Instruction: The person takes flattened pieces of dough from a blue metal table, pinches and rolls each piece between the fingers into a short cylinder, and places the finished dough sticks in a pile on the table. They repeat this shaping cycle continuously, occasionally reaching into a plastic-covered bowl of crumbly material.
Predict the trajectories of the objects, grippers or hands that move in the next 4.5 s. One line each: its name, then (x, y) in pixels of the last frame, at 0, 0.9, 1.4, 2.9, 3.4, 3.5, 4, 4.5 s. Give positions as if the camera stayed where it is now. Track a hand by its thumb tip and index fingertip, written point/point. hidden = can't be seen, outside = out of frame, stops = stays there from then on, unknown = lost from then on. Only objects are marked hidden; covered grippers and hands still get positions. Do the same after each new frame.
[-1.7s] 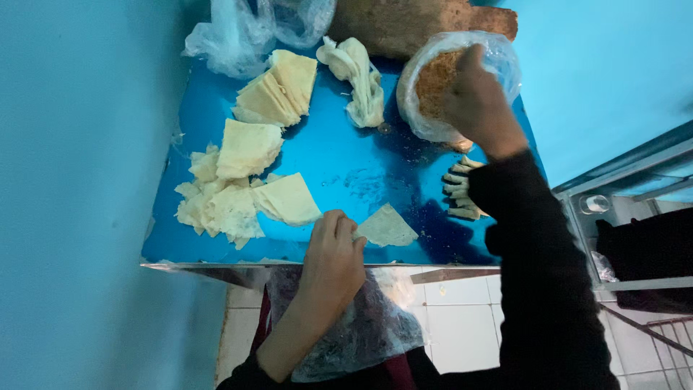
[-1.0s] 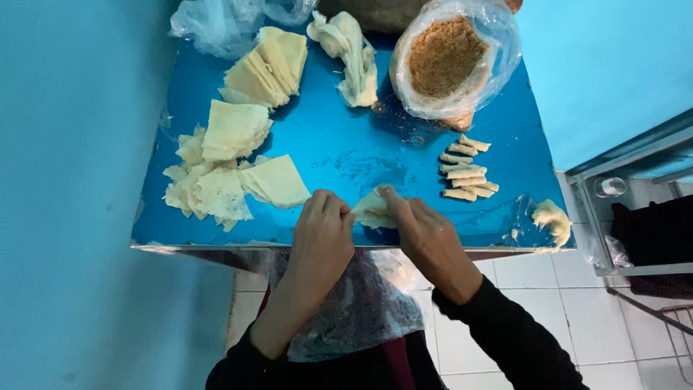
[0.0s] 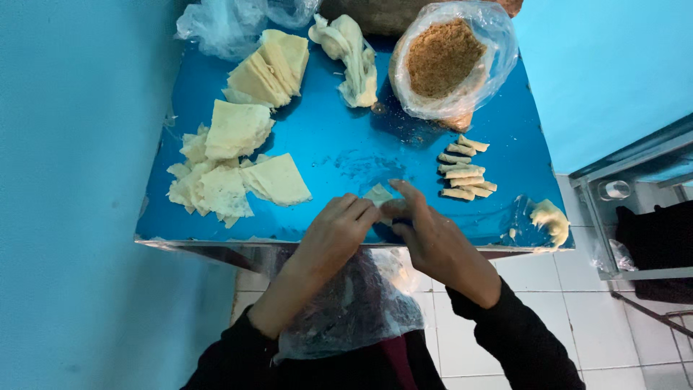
thin ragged dough wrapper: hidden hidden hidden hidden (295, 176) (311, 183) (357, 193) (380, 209)
left hand: (362, 227)/(370, 217) (367, 199)/(370, 197) (360, 206)/(363, 199) (215, 169)/(210, 162) (276, 160)/(283, 149) (289, 164)/(296, 151) (233, 171)/(235, 157) (370, 234)/(368, 209)
right hand: (400, 229)/(394, 183) (386, 199)/(381, 155) (390, 197)/(384, 166) (323, 187)/(319, 142) (325, 170)/(336, 126) (331, 194)/(346, 138) (378, 199)/(373, 146) (448, 221)/(455, 180)

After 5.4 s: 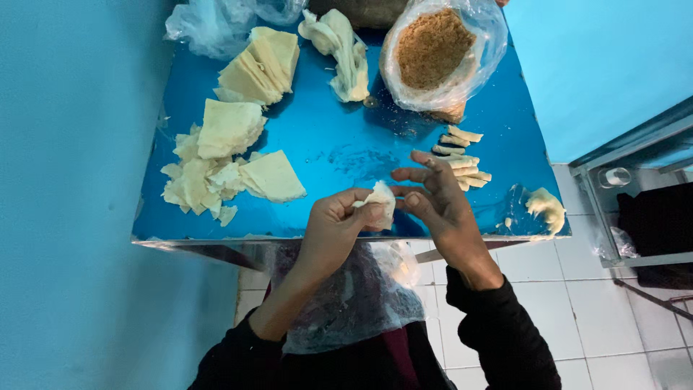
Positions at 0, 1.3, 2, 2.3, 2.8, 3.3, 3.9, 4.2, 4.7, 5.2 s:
torn dough wrapper scrap: hidden hidden hidden hidden hidden (162, 142) (219, 154) (270, 161) (363, 177) (372, 184)
left hand: (378, 207)/(384, 200) (361, 244)/(364, 223) (345, 243)/(354, 227) (348, 235)/(356, 216) (198, 176)/(187, 173) (156, 135)/(159, 142) (210, 164)/(202, 145) (247, 152)/(260, 151) (354, 189)/(354, 166) (366, 178)/(364, 178)
right hand: (405, 198)/(412, 155) (561, 251)/(535, 233) (386, 194)/(363, 178) (398, 201)/(359, 192) (405, 164)/(379, 162) (280, 180)/(265, 160) (239, 143)/(226, 109) (279, 148)/(264, 107) (379, 165)/(386, 125) (381, 182)/(388, 137)

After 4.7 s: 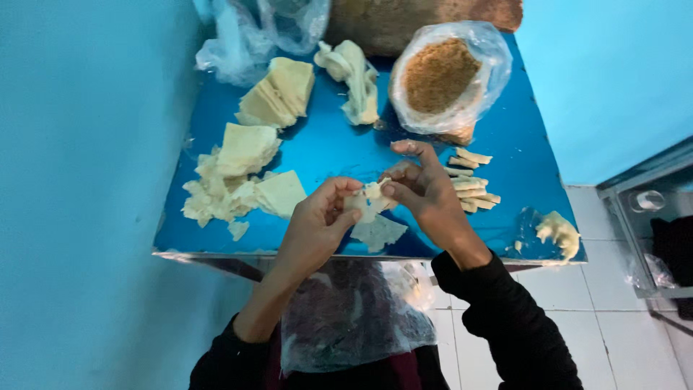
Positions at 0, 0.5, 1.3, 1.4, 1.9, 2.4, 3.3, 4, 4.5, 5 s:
left hand: (361, 211)/(361, 189) (373, 200)/(372, 200) (348, 220)/(340, 200) (325, 217)/(331, 212) (374, 215)/(376, 211) (350, 238)/(354, 227) (357, 260)/(355, 237) (355, 260)/(354, 235) (354, 233)/(344, 226) (357, 233)/(347, 233)
right hand: (385, 188)/(392, 150) (387, 205)/(394, 161) (218, 172)/(188, 122) (214, 167)/(173, 111) (378, 221)/(380, 161) (381, 238)/(380, 183) (437, 87)/(431, 67) (422, 97)/(425, 68) (422, 147)/(430, 127) (392, 235)/(379, 220)

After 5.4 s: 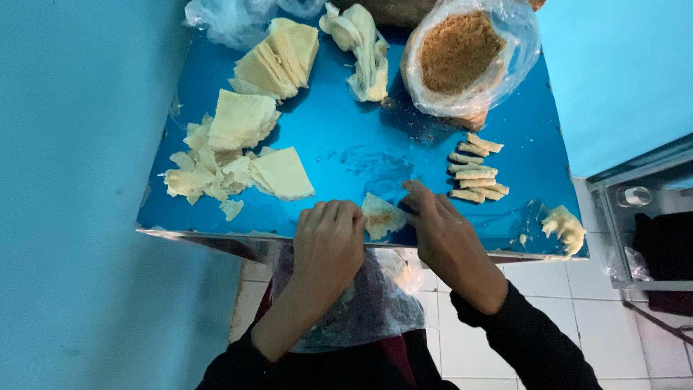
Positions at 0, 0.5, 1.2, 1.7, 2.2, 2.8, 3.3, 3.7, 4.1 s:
thin ragged dough wrapper: (382, 217) (382, 217) (378, 212) (374, 210) (377, 206) (376, 203) (374, 211) (371, 208) (362, 199)
left hand: (366, 219)/(356, 220) (355, 226)/(354, 218) (365, 238)/(378, 221) (362, 213)/(362, 201) (358, 231)/(366, 215) (360, 230)/(366, 215) (354, 243)/(364, 226) (378, 241)/(360, 202) (339, 228)/(318, 186)
right hand: (415, 223)/(408, 191) (413, 218)/(403, 183) (408, 232)/(389, 185) (380, 212)/(366, 160) (387, 217)/(378, 178) (386, 219)/(382, 180) (389, 218)/(384, 179) (405, 234)/(382, 200) (411, 227)/(373, 186)

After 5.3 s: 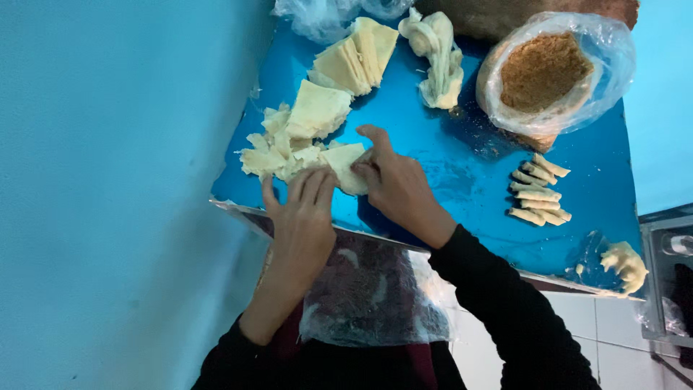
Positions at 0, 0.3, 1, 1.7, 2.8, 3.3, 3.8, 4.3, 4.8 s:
thin dough wrapper: (346, 167) (344, 168) (482, 157) (450, 230) (455, 232) (453, 231) (453, 230) (444, 231) (437, 227)
left hand: (318, 203)/(331, 179) (319, 199)/(327, 173) (326, 196)/(334, 172) (411, 231)/(425, 228) (420, 234)/(429, 232) (416, 241)/(421, 230) (427, 234)/(423, 216) (418, 237)/(410, 217) (417, 235)/(414, 217)
right hand: (357, 169)/(362, 129) (356, 174)/(353, 136) (488, 166)/(506, 136) (485, 242)/(455, 206) (531, 204)/(502, 178) (508, 94)/(526, 55) (503, 100)/(533, 47) (458, 205)/(470, 180) (454, 249)/(445, 222)

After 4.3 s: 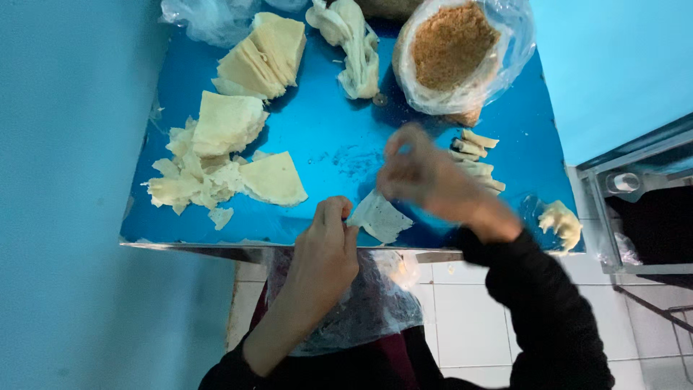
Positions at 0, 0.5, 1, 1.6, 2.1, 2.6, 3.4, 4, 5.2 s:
thin dough wrapper: (380, 217) (374, 214) (381, 216) (380, 214) (379, 209) (375, 205) (375, 201) (376, 203) hidden
left hand: (356, 229)/(344, 209) (355, 226)/(348, 209) (362, 225)/(356, 213) (368, 226)/(372, 215) (360, 226)/(362, 221) (362, 230)/(368, 223) (360, 220)/(364, 214) (358, 225)/(364, 215) (254, 214)/(262, 187)
right hand: (387, 190)/(394, 162) (394, 233)/(378, 208) (411, 228)/(404, 190) (396, 221)/(395, 184) (391, 236)/(386, 197) (383, 219)/(379, 185) (388, 219)/(387, 187) (389, 218)/(385, 183) (376, 187)/(394, 144)

